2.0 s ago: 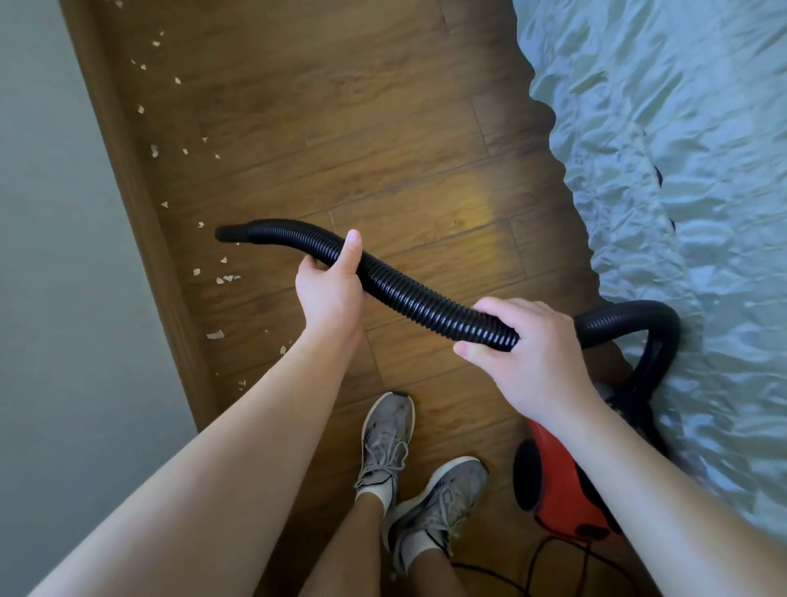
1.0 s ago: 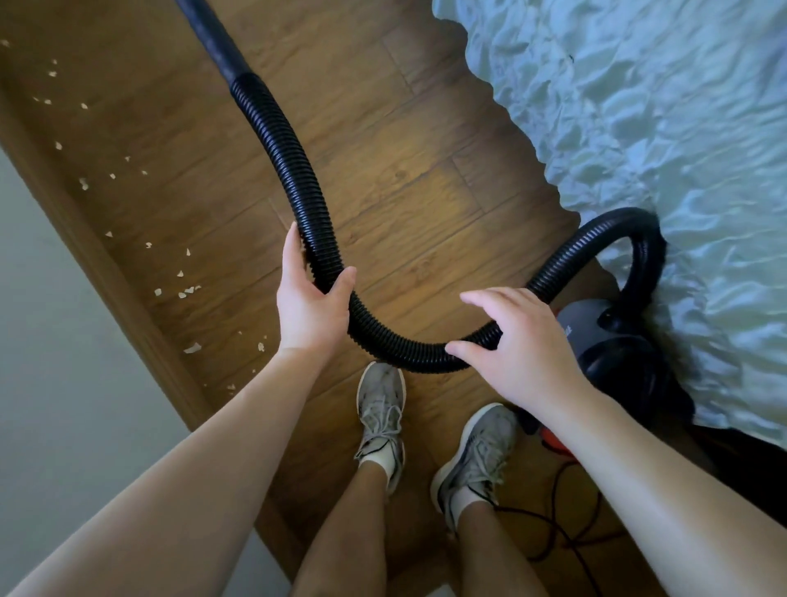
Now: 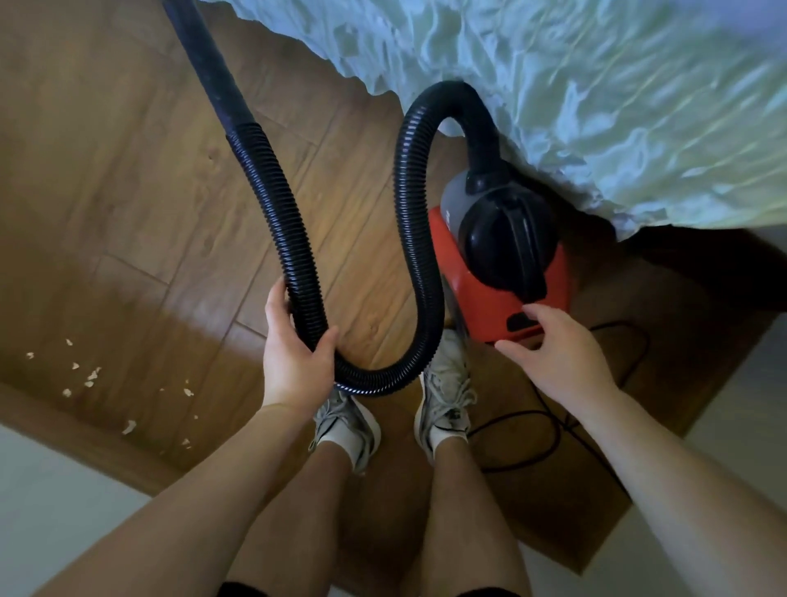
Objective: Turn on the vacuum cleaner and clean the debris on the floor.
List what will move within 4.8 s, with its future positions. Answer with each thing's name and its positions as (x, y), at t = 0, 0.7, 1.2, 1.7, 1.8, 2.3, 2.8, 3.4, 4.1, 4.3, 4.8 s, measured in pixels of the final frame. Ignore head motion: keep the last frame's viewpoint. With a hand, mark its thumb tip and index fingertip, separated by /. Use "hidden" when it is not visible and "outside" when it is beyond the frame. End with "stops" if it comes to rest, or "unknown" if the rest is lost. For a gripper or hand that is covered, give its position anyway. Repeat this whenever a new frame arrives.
black ribbed vacuum cleaner hose: (350, 378) (401, 372) (408, 374) (408, 378) (404, 381) (398, 396) (378, 408) (285, 333) (239, 338) (227, 364) (116, 368)
left hand: (333, 325)/(282, 274) (387, 328)/(347, 283) (386, 337)/(347, 295) (388, 341)/(349, 300) (385, 343)/(342, 303) (372, 349)/(320, 307) (355, 352)/(294, 307) (333, 357)/(269, 313) (134, 294)/(136, 282) (76, 279)/(82, 278) (41, 351)/(37, 356)
right hand: (496, 339)/(523, 303) (514, 324)/(543, 299) (514, 319)/(543, 297) (511, 318)/(540, 296) (512, 319)/(541, 297) (517, 327)/(555, 294) (375, 249)/(416, 195) (202, 251)/(239, 192) (153, 275)/(162, 223) (134, 316)/(121, 265) (111, 396)/(64, 342)

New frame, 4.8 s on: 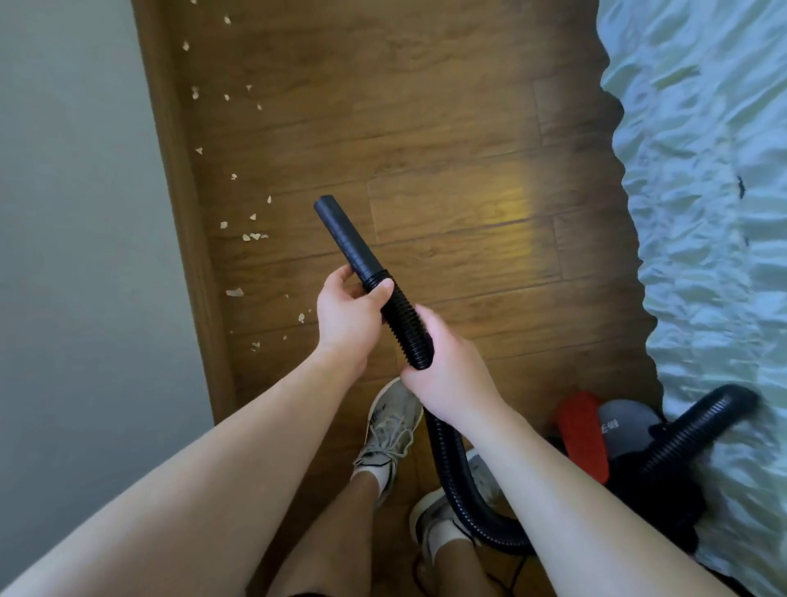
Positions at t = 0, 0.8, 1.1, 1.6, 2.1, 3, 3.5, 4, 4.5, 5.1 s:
black ribbed vacuum cleaner hose: (418, 347) (388, 358) (390, 364) (376, 366) (371, 381) (343, 409) (338, 411) (339, 386) (317, 369) (331, 354)
left hand: (386, 284)/(354, 266) (335, 313)/(326, 304) (359, 329)/(343, 320) (343, 342)/(332, 339) (334, 359)/(320, 354) (308, 402)/(295, 402) (302, 404)/(287, 406) (304, 370)/(281, 372) (283, 352)/(261, 351) (300, 331)/(275, 329)
right hand: (406, 367)/(411, 300) (371, 371)/(369, 320) (372, 378)/(372, 329) (357, 381)/(361, 348) (353, 394)/(349, 361) (332, 429)/(331, 403) (323, 430)/(324, 403) (323, 400)/(327, 375) (300, 377)/(304, 356) (310, 362)/(318, 340)

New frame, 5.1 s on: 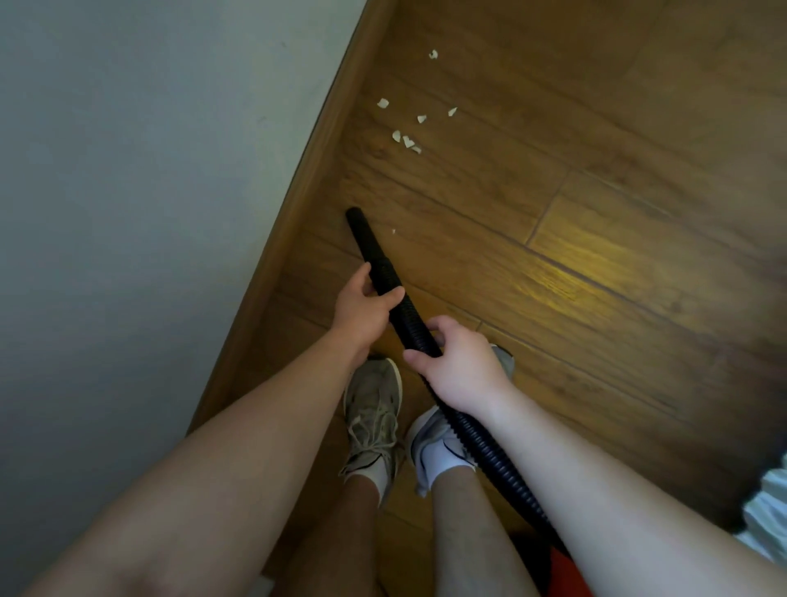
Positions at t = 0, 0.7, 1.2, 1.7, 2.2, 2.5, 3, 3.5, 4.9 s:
black ribbed vacuum cleaner hose: (421, 343) (472, 360) (486, 290) (467, 250) (457, 213) (485, 236) (540, 214) (529, 157) (588, 77)
left hand: (399, 291)/(367, 264) (450, 308)/(418, 281) (466, 241)/(433, 216) (447, 205)/(414, 181) (436, 167)/(401, 145) (465, 190)/(428, 168) (521, 169)/(477, 148) (507, 112)/(468, 90) (573, 30)/(527, 12)
right hand: (405, 346)/(421, 322) (461, 364)/(475, 340) (480, 285)/(491, 266) (463, 239)/(466, 228) (451, 197)/(458, 187) (481, 225)/(491, 216) (544, 202)/(547, 197) (535, 136)/(535, 132) (593, 61)/(598, 59)

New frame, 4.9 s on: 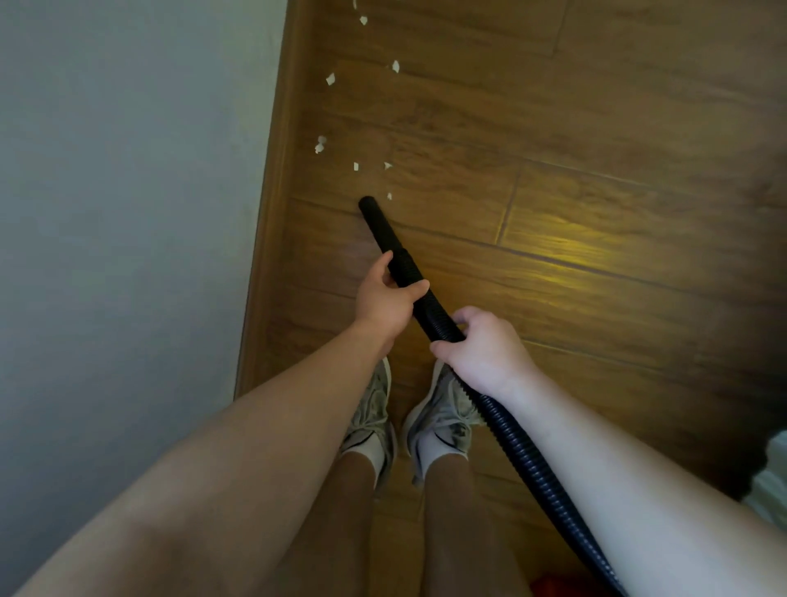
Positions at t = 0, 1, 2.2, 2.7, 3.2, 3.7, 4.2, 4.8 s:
black ribbed vacuum cleaner hose: (441, 330) (431, 281) (411, 245) (462, 221) (463, 199) (420, 173) (464, 158) (502, 130)
left hand: (422, 282)/(387, 252) (407, 236)/(368, 212) (393, 200)/(361, 170) (445, 178)/(416, 145) (442, 159)/(409, 127) (394, 137)/(359, 111) (441, 122)/(404, 97) (482, 93)/(444, 66)
right hand: (434, 341)/(443, 322) (423, 283)/(421, 273) (400, 243)/(403, 246) (454, 216)/(454, 223) (458, 192)/(457, 200) (412, 162)/(414, 174) (458, 147)/(459, 161) (501, 117)/(500, 133)

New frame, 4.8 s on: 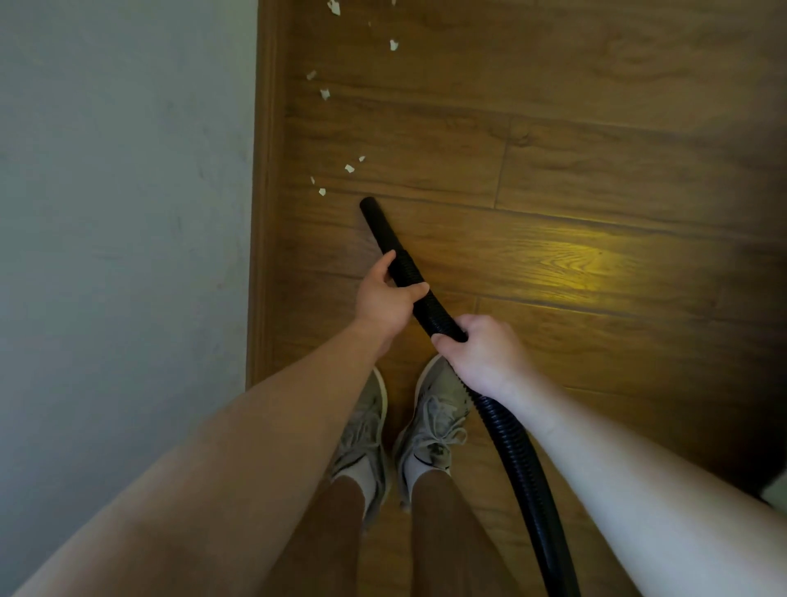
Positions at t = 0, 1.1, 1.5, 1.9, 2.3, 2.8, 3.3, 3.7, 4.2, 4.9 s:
black ribbed vacuum cleaner hose: (441, 326) (416, 290) (442, 266) (443, 229) (418, 176) (408, 148) (475, 137) (492, 115) (457, 61) (454, 16)
left hand: (423, 288)/(391, 253) (394, 249)/(365, 217) (423, 223)/(390, 189) (418, 188)/(382, 160) (391, 144)/(354, 125) (386, 115)/(352, 91) (455, 100)/(418, 77) (469, 79)/(431, 55) (428, 34)/(389, 18) outside
right hand: (434, 332)/(437, 338) (403, 290)/(411, 292) (431, 263)/(440, 251) (432, 218)/(432, 199) (406, 160)/(405, 148) (395, 128)/(397, 118) (469, 119)/(465, 116) (489, 92)/(486, 85) (451, 33)/(446, 32) outside

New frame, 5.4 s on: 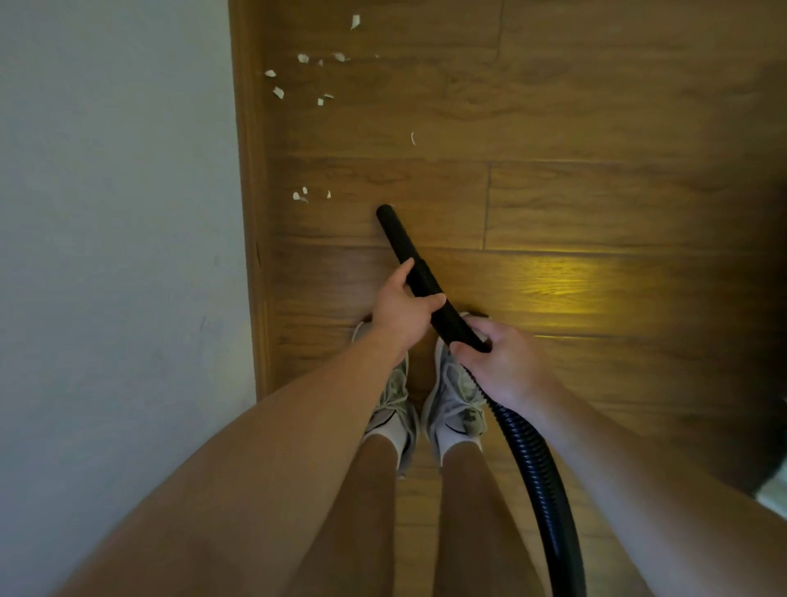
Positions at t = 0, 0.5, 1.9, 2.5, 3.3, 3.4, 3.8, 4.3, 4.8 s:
black ribbed vacuum cleaner hose: (461, 336) (457, 315) (458, 262) (523, 254) (468, 174) (464, 162) (455, 129) (442, 117) (441, 130)
left hand: (442, 297)/(410, 260) (434, 279)/(396, 244) (436, 226)/(404, 190) (495, 220)/(459, 186) (444, 142)/(406, 111) (440, 132)/(404, 102) (433, 100)/(397, 70) (412, 91)/(376, 67) (409, 112)/(369, 100)
right hand: (455, 337)/(454, 321) (453, 314)/(447, 300) (455, 254)/(453, 241) (526, 248)/(516, 236) (464, 157)/(464, 150) (461, 147)/(461, 140) (448, 110)/(447, 107) (432, 95)/(432, 94) (433, 110)/(425, 107)

